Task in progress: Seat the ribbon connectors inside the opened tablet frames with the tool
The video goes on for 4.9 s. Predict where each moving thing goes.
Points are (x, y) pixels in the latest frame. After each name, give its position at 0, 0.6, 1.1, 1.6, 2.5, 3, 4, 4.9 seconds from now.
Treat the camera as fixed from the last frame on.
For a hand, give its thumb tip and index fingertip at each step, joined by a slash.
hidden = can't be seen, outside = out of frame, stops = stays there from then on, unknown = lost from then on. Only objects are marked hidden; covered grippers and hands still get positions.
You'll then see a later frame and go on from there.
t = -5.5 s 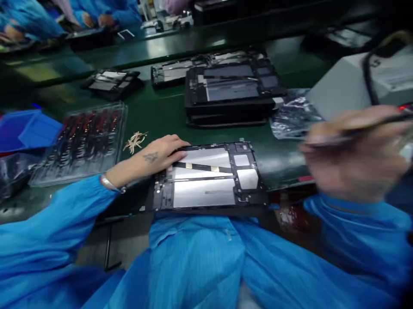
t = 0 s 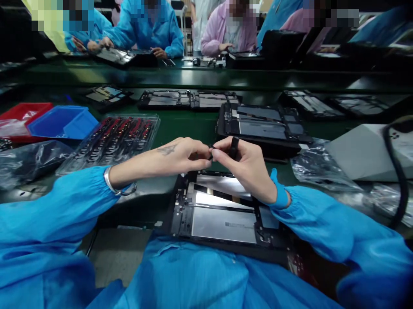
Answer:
black tweezers: (234, 147) (243, 146) (240, 156) (237, 167) (233, 163) (262, 181) stops
black ribbon cable: (212, 153) (218, 147) (211, 165) (204, 183) (203, 157) (228, 178) (235, 181) (237, 179)
left hand: (209, 165)/(203, 163) (214, 144)/(211, 149) (135, 225)/(141, 224) (140, 235)/(150, 225) (203, 157)/(196, 165) (201, 170)/(198, 172) (215, 186)/(218, 184) (218, 185)/(226, 182)

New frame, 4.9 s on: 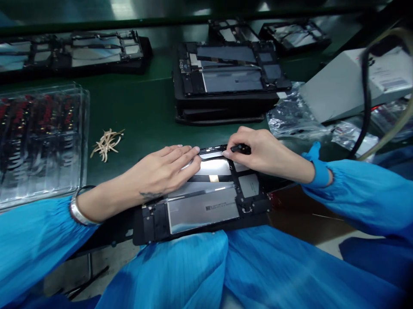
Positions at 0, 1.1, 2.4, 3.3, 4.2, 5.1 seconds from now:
black tweezers: (241, 149) (251, 244) hidden (303, 165) (307, 174) hidden
opened tablet frame: (203, 189) (197, 190) hidden (233, 146) (239, 145) hidden
left hand: (190, 170)/(199, 162) (206, 155)/(222, 148) (190, 151)/(178, 148) (186, 121)/(169, 153) (184, 121)/(173, 151) (190, 124)/(179, 114)
right hand: (225, 153)/(229, 155) (252, 254)/(205, 227) unknown

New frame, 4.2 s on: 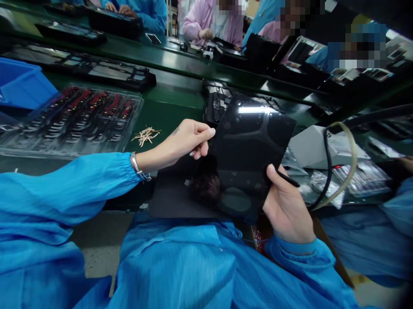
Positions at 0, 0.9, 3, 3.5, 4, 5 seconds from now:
black tweezers: (287, 179) (315, 205) (253, 174) (264, 177) (260, 175) (272, 175)
opened tablet frame: (245, 159) (306, 92) (162, 68) (172, 66) (174, 61) (181, 64)
black foam mat: (190, 196) (190, 196) (156, 84) (165, 81) (167, 76) (176, 74)
left hand: (217, 131)/(206, 146) (225, 131)/(218, 126) (140, 66)/(134, 61) (145, 71)/(140, 65) (154, 76)/(149, 70) unknown
right hand: (271, 163)/(267, 147) (268, 176)/(276, 152) (235, 175)/(229, 164) (246, 178)/(238, 169) (241, 177)/(237, 167) (246, 179)/(250, 160)

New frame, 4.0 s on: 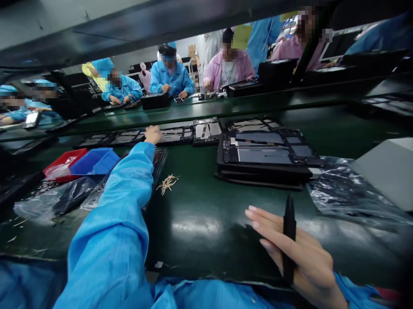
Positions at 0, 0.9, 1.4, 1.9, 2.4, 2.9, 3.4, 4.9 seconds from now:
black tweezers: (289, 239) (306, 245) outside outside (404, 221) (393, 221) outside (262, 179)
opened tablet frame: (173, 133) (146, 151) stops
black foam mat: (173, 141) (168, 149) hidden hidden hidden hidden hidden hidden
opened tablet frame: (207, 130) hidden hidden (222, 229) (224, 236) (226, 237) (225, 233) (233, 234)
black foam mat: (207, 141) hidden hidden (232, 248) (232, 252) stops
right hand: (264, 237)/(251, 226) (267, 243)/(262, 220) outside (391, 217)/(378, 214) (373, 212)/(366, 209) (366, 214)/(357, 210) (411, 235)/(395, 227) (245, 182)/(245, 185)

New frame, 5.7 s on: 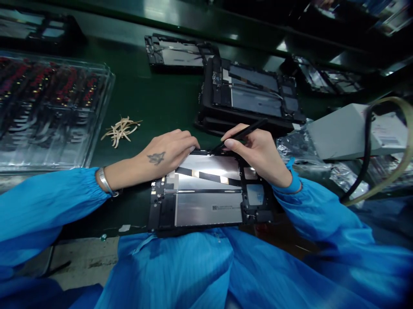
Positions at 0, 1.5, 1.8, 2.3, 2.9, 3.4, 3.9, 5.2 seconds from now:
black tweezers: (240, 135) hidden hidden (219, 133) (214, 144) (213, 138) (235, 131) hidden
black ribbon cable: hidden (20, 107) (190, 164) (199, 145) (192, 148) (189, 144) (205, 132) hidden
tan adhesive backing strip: hidden hidden hidden (194, 123) (154, 117) hidden hidden hidden
left hand: (192, 148)/(197, 150) (9, 79)/(16, 76) (162, 147)/(172, 140) (195, 158)/(198, 152) (143, 120)/(141, 127) (188, 137)/(190, 139) (202, 158)/(195, 145) (95, 243)/(107, 234)

